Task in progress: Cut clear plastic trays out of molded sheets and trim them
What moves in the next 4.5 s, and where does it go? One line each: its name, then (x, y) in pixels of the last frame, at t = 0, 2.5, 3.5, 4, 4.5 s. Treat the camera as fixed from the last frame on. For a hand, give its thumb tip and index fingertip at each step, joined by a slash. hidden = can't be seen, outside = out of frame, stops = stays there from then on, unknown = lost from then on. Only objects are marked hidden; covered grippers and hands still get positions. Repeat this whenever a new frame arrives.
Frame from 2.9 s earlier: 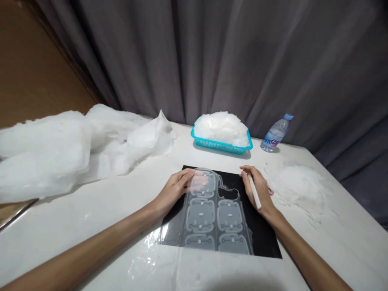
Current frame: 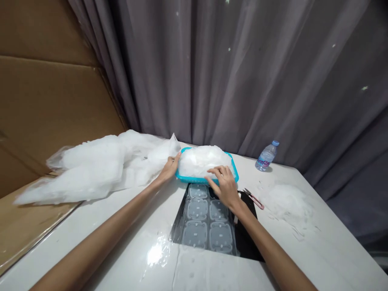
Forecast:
blue basket of white plastic pieces: (206, 165) (217, 160) (387, 257) outside outside
left hand: (180, 153)/(180, 156) (193, 145)/(193, 145) (338, 215)/(323, 223) outside outside
right hand: (207, 178)/(207, 173) (248, 167)/(243, 163) outside outside unknown

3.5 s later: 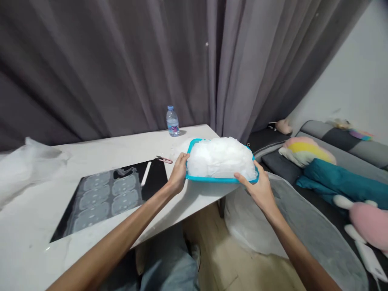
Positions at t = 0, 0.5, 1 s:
blue basket of white plastic pieces: (221, 161) (266, 176) (298, 207)
left hand: (191, 152)/(186, 162) (238, 160)/(232, 169) (262, 184)/(256, 193)
right hand: (236, 173)/(252, 160) (285, 192)/(295, 184) unknown

